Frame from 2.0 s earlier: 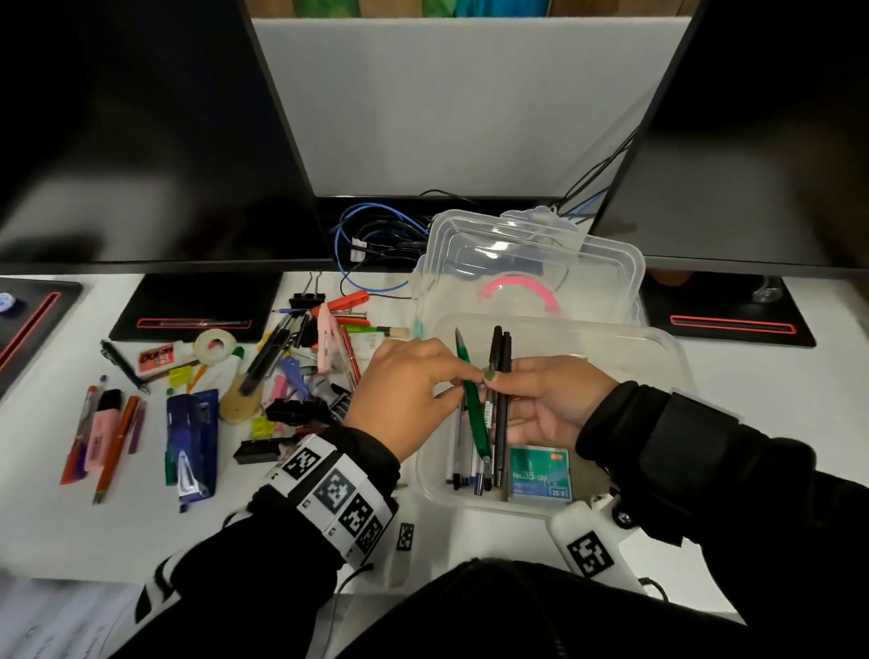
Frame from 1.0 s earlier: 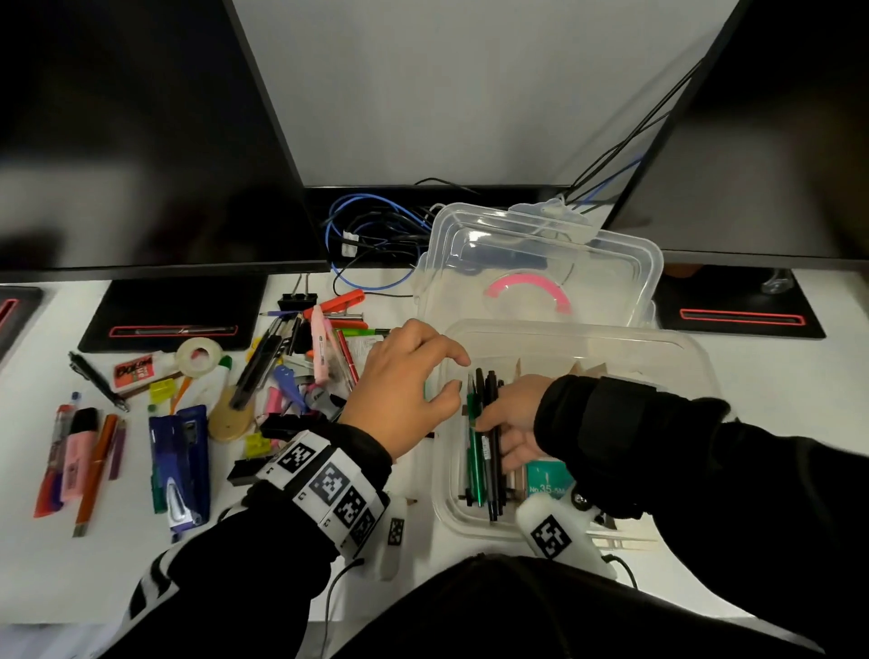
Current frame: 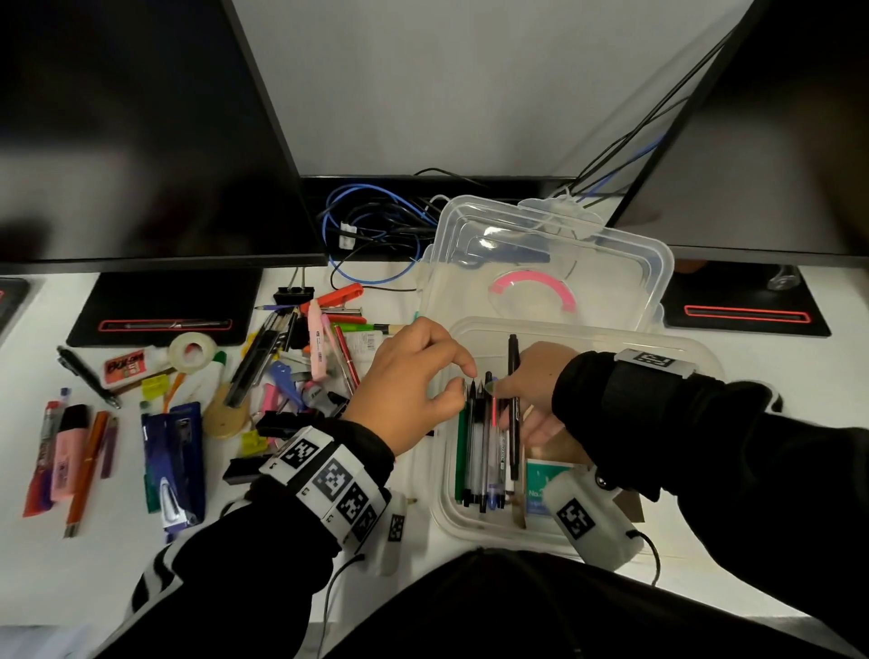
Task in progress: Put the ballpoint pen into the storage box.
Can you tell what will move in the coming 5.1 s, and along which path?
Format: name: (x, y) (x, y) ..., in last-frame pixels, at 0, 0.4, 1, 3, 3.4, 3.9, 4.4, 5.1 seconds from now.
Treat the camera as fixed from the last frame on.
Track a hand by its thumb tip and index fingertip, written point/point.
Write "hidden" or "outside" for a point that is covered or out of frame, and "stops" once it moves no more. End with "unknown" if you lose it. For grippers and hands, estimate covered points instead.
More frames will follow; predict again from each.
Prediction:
pair of black pens: (513, 410) (507, 438) (496, 456) (474, 446) stops
black retractable pen: (88, 376) (88, 376) (88, 376) (88, 376) (88, 376) (88, 376) (90, 375) (130, 409)
blue stapler: (175, 466) (175, 466) (175, 466) (175, 466) (175, 466) (175, 466) (175, 466) (178, 440)
left hand: (458, 383)/(474, 375) (458, 383)/(475, 375) (458, 383)/(470, 373) (456, 380)/(469, 368) (383, 383)/(405, 364) (104, 412)/(125, 389) (97, 410)/(122, 384) (122, 417)/(148, 401)
right hand: (486, 390)/(508, 405) (486, 412)/(508, 432) (480, 408)/(480, 409) (507, 435)/(505, 427) (462, 360)/(471, 355) (279, 421)/(283, 416) (186, 505)/(168, 488) (203, 507)/(181, 492)

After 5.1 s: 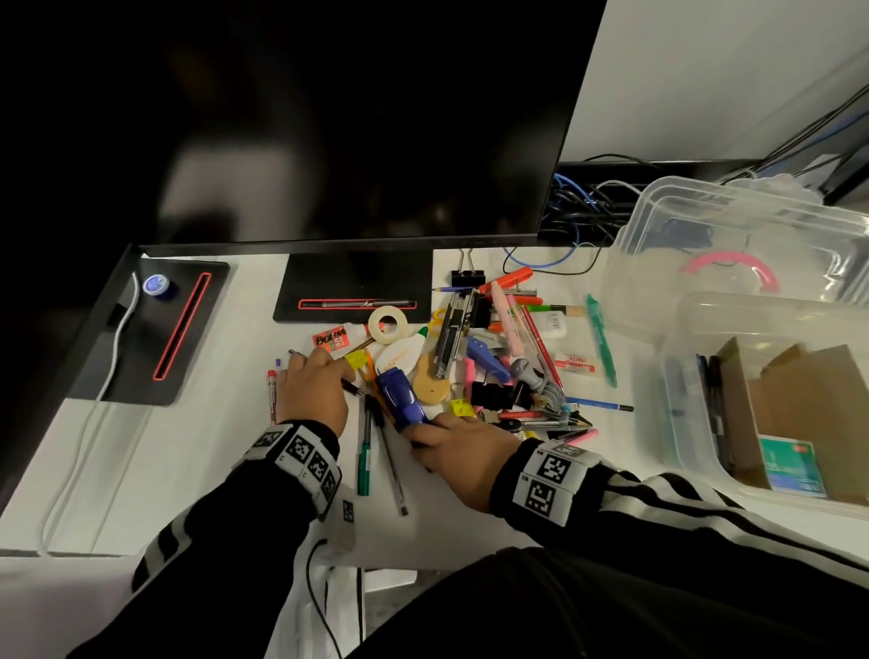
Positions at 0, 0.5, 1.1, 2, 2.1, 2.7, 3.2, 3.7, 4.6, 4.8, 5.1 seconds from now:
black retractable pen: (333, 379) (362, 383) (360, 386) (373, 405) (375, 416) (373, 437) (339, 406) (491, 344) (694, 344) (699, 348) (692, 350)
green-capped pen: (365, 446) (365, 446) (365, 446) (365, 446) (369, 460) (370, 460) (347, 420) (512, 357) (728, 351) stops
clear pen with black cap: (388, 457) (388, 457) (388, 457) (388, 457) (388, 457) (381, 460) (356, 419) (537, 347) (774, 399) (736, 411) (735, 423)
blue stapler: (403, 405) (412, 406) (408, 401) (404, 402) (404, 403) (405, 405) (406, 403) (426, 402) (470, 400) stops
left hand: (336, 385)/(354, 371) (352, 379)/(362, 365) (348, 388)/(360, 369) (380, 424)/(367, 403) (387, 435)/(373, 421) (382, 422)/(365, 432) (359, 398)/(340, 408) (520, 325)/(512, 326) (754, 330)/(710, 326) (744, 333)/(730, 332) (741, 336)/(721, 332)
right hand: (441, 465)/(410, 452) (446, 462)/(416, 427) (445, 471)/(411, 425) (455, 468)/(405, 450) (456, 469)/(405, 451) (451, 474)/(404, 456) (450, 473)/(405, 455) (522, 327)/(504, 300) (739, 356)/(762, 368) (713, 375)/(720, 395) (708, 384)/(737, 399)

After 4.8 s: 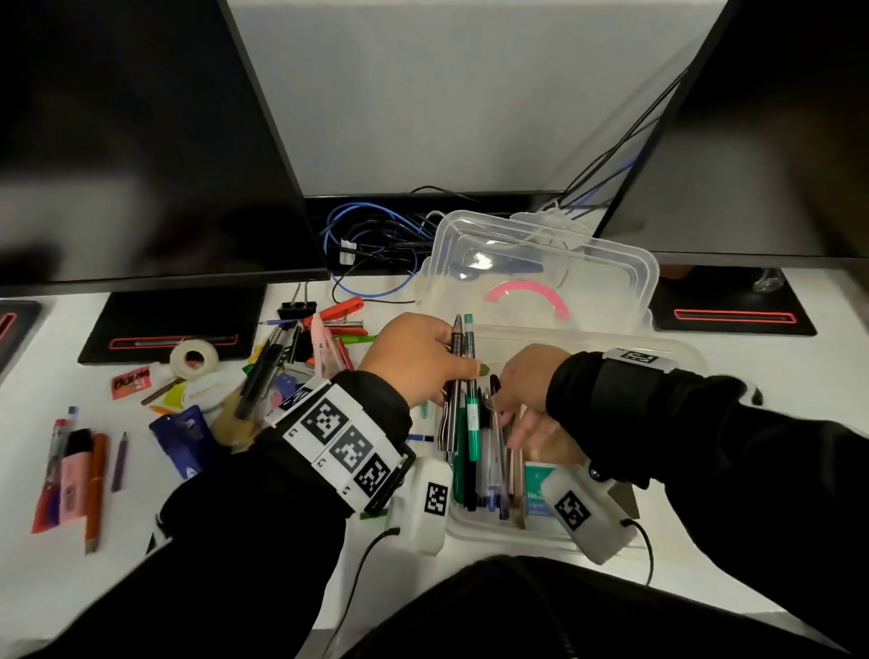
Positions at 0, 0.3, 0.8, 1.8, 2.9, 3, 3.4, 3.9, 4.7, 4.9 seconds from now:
black retractable pen: (455, 382) (453, 384) (452, 387) (461, 396) (488, 420) (500, 444) (489, 454) (489, 454) hidden hidden
green-capped pen: (471, 389) (471, 391) (474, 387) (518, 464) (512, 438) stops
clear pen with black cap: (498, 442) (500, 453) (512, 469) hidden hidden hidden hidden hidden hidden hidden
left hand: (486, 366)/(471, 366) (484, 369)/(472, 365) (485, 366)/(472, 360) (491, 376)/(475, 350) (491, 385)/(493, 334) (474, 384)/(478, 344) (456, 391)/(468, 346) (454, 390)/(462, 345) (177, 388)/(178, 379) (121, 455)/(119, 447)
right hand: (487, 405)/(497, 424) (489, 414)/(505, 429) (484, 427)/(474, 407) (510, 412)/(500, 395) (495, 364)/(494, 371) (501, 382)/(503, 389) (491, 391)/(513, 398) (478, 409)/(495, 394) (305, 375)/(330, 382) (281, 414)/(302, 413)

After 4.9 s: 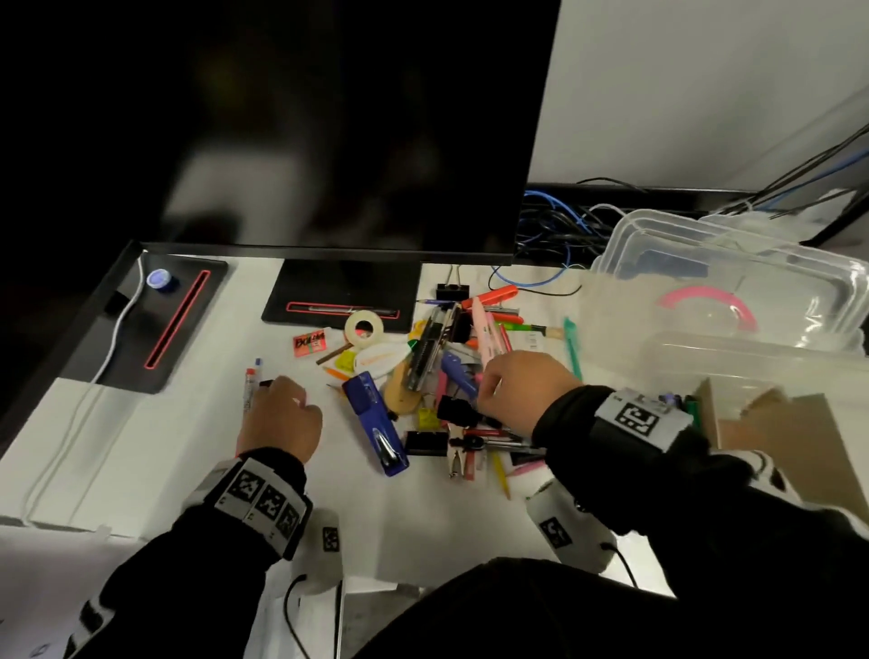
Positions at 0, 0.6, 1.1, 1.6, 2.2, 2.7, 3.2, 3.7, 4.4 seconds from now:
orange pen: (295, 429) (307, 414) (317, 401) (394, 402) (436, 421) (449, 435) (448, 441) (463, 430) (576, 401)
red-capped pen: (250, 391) (250, 391) (250, 391) (250, 391) (261, 385) (320, 405) (337, 408) (326, 377) (543, 373)
blue-capped ballpoint pen: (257, 380) (257, 380) (257, 380) (257, 380) (270, 378) (329, 409) (346, 409) (337, 374) (552, 374)
pink highlighter: (263, 413) (263, 413) (263, 413) (263, 413) (263, 413) (338, 401) (353, 402) hidden hidden
left hand: (309, 407)/(306, 400) (309, 418)/(306, 395) (331, 383)/(316, 365) (394, 387)/(384, 375) (265, 398)/(245, 403) (322, 392)/(316, 414) (347, 394)/(335, 415) (337, 359)/(335, 374) (554, 359)/(561, 360)
right hand: (478, 391)/(489, 393) (457, 415)/(447, 387) (460, 417)/(445, 389) (392, 361)/(398, 383) (427, 387)/(433, 405) (441, 399)/(451, 418) (441, 404)/(450, 425) (448, 390)/(455, 412) (559, 370)/(552, 365)

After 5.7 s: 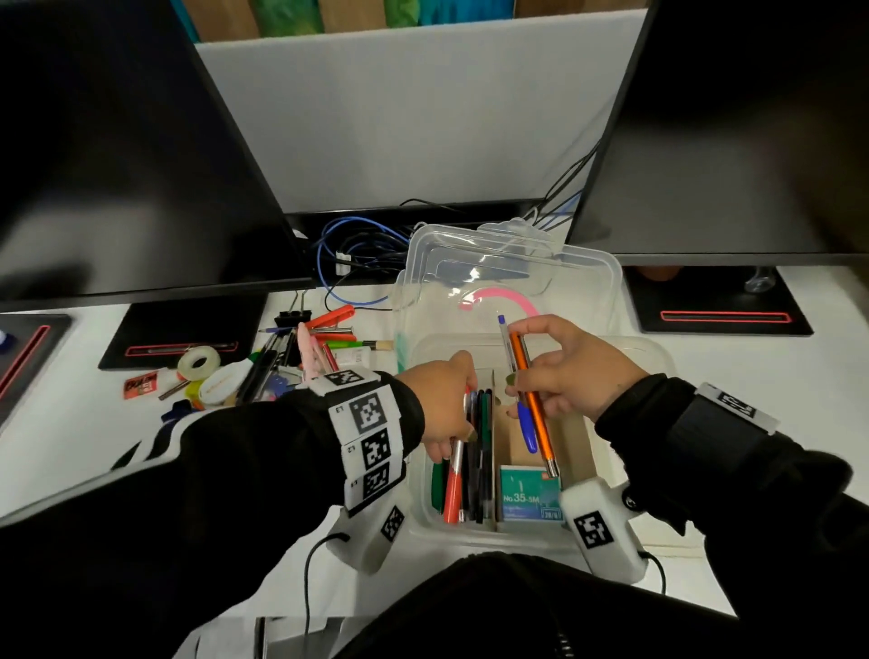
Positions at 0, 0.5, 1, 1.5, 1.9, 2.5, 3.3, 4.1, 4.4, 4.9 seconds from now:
orange pen: (534, 404) (548, 419) (551, 420) (511, 426) (493, 409) (529, 424) (454, 410) (467, 449) (440, 464) (444, 488)
red-capped pen: (458, 465) (470, 472) stops
blue-capped ballpoint pen: (517, 386) (525, 396) (524, 399) (484, 397) (424, 387) (447, 461) (436, 456) stops
left hand: (472, 430)/(474, 393) (466, 425)/(477, 409) (473, 415)/(478, 417) (480, 434)/(503, 374) (439, 352)/(446, 319) (458, 390)/(453, 388) (438, 371)/(471, 370) (425, 364)/(429, 365) (422, 365)/(426, 366) (417, 369)/(423, 369)
right hand: (509, 384)/(505, 336) (522, 390)/(500, 384) (520, 413)/(491, 386) (484, 398)/(466, 380) (477, 389)/(464, 326) (510, 388)/(501, 359) (469, 375)/(472, 379) (468, 478)/(489, 474) (478, 458)/(468, 439) (460, 459)/(467, 459)

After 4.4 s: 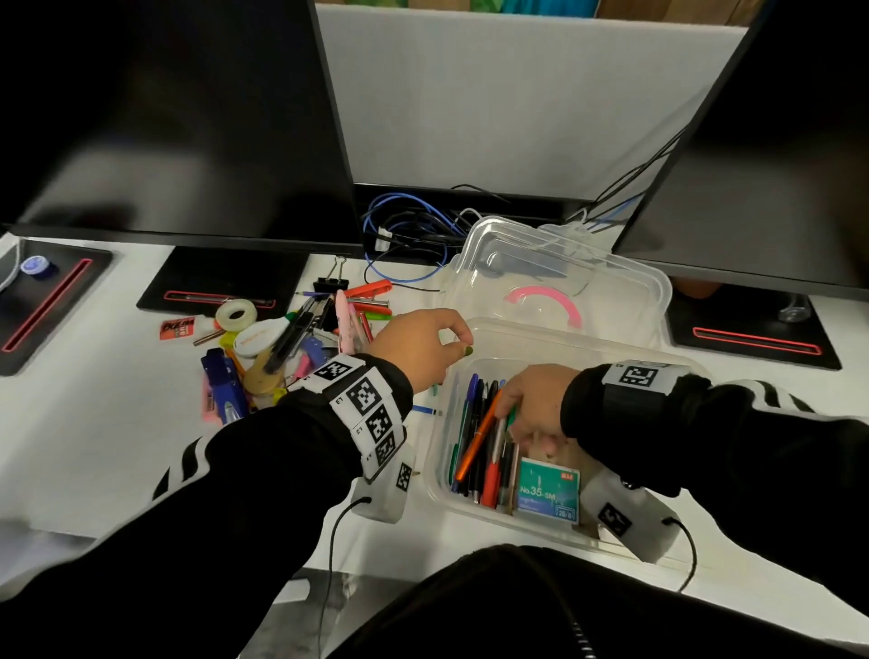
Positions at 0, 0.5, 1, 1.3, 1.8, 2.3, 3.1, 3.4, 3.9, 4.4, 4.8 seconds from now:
orange pen: (479, 435) (484, 459) (475, 452) stops
teal pen: hidden hidden (423, 344) (423, 344) (426, 344) (411, 357) (275, 263) (215, 282) (199, 312) (228, 306) (291, 287)
pink and red pens: hidden hidden (374, 357) (374, 357) (374, 357) (374, 357) (374, 357) (374, 357) (357, 329) (373, 337) (374, 313)
left hand: (467, 340)/(470, 342) (462, 344)/(467, 344) (393, 306)/(407, 311) (376, 312)/(391, 316) (419, 355)/(441, 355) (419, 358)/(421, 363) (298, 282)/(299, 270) (244, 294)/(241, 280) (230, 318)/(230, 305) (256, 316)/(261, 301) (310, 315)/(317, 297)
right hand: (511, 437)/(498, 420) (492, 436)/(496, 439) (475, 353)/(483, 361) (416, 381)/(454, 312) (420, 395)/(453, 304) (420, 397)/(451, 309) (357, 312)/(379, 308) (358, 321)/(371, 332) (358, 346)/(368, 343) (363, 340)/(382, 341) (361, 304)/(373, 327)

